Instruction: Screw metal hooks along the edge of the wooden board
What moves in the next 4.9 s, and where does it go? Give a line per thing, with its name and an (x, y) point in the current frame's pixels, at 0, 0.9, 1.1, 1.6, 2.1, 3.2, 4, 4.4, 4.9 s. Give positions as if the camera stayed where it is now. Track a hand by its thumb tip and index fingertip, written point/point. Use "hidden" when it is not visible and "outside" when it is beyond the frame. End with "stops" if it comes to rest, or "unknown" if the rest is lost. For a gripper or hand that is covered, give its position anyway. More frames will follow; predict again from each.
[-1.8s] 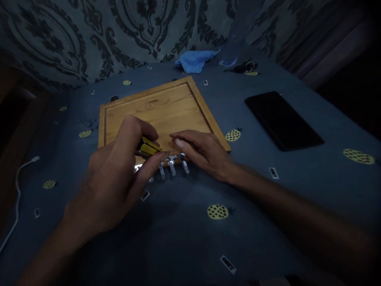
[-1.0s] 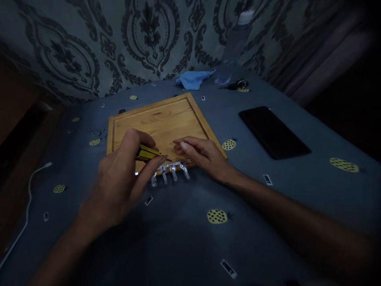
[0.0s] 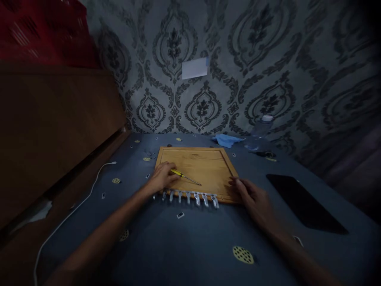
silver metal hook: (148, 153) (148, 153) (145, 152) (191, 179) (214, 209) (229, 204) (226, 204) stops
left hand: (180, 174)/(180, 168) (149, 149)/(146, 147) (149, 147)/(147, 145) (194, 177)/(186, 175) (225, 201)/(212, 198) (226, 205)/(229, 198) (223, 210)/(224, 202) stops
right hand: (234, 180)/(228, 180) (233, 181)/(228, 181) (234, 181)/(229, 181) (222, 193)/(216, 188) (221, 216)/(217, 212) (233, 208)/(234, 217) (234, 202)/(233, 212) (231, 205)/(233, 213) (235, 207)/(229, 207)

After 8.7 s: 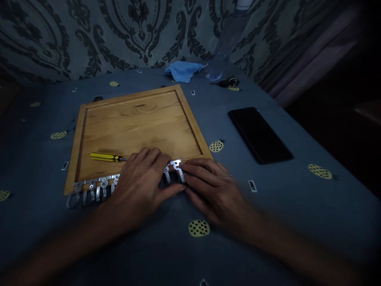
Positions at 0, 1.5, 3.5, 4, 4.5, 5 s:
left hand: (180, 182)/(171, 167) (180, 179)/(172, 166) (74, 127)/(70, 120) (80, 132)/(79, 125) unknown

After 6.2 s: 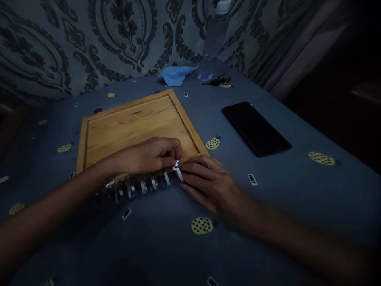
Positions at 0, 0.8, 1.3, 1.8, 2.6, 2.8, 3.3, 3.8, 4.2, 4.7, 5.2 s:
yellow and black screwdriver: (119, 165) (119, 165) (119, 165) (119, 164) (132, 115) (167, 135) (169, 137) (171, 139) stops
left hand: (177, 162)/(179, 162) (178, 160)/(176, 164) (154, 146)/(150, 150) (113, 166)/(117, 159) (140, 86)/(135, 96) (174, 117)/(166, 123) (178, 126)/(167, 130) (192, 131)/(175, 133) (192, 131)/(174, 131) (196, 134)/(176, 132) (200, 141)/(176, 132)

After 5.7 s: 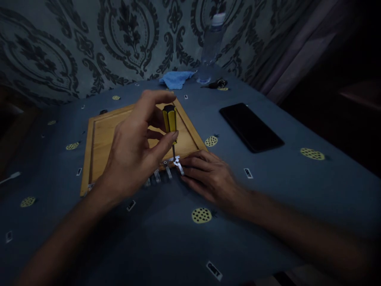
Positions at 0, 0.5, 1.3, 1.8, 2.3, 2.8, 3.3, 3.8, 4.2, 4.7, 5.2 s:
left hand: (187, 135)/(182, 104) (193, 133)/(187, 111) (181, 134)/(193, 110) (175, 131)/(186, 101) (178, 134)/(193, 110) (180, 137)/(190, 105) (174, 137)/(190, 106) (175, 135)/(188, 102) (176, 138)/(195, 107) (178, 138)/(193, 110) (180, 135)/(189, 108)

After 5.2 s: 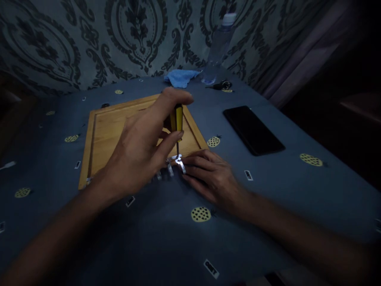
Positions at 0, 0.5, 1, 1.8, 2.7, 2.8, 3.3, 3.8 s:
yellow and black screwdriver: (177, 130) (177, 130) (179, 131) (178, 132) (168, 124) (172, 129) (173, 131) (177, 132)
left hand: (188, 132)/(200, 103) (182, 133)/(199, 107) (187, 133)/(204, 107) (183, 134)/(203, 107) (176, 126)/(192, 95) (180, 131)/(193, 101) (177, 136)/(198, 107) (188, 134)/(198, 112)

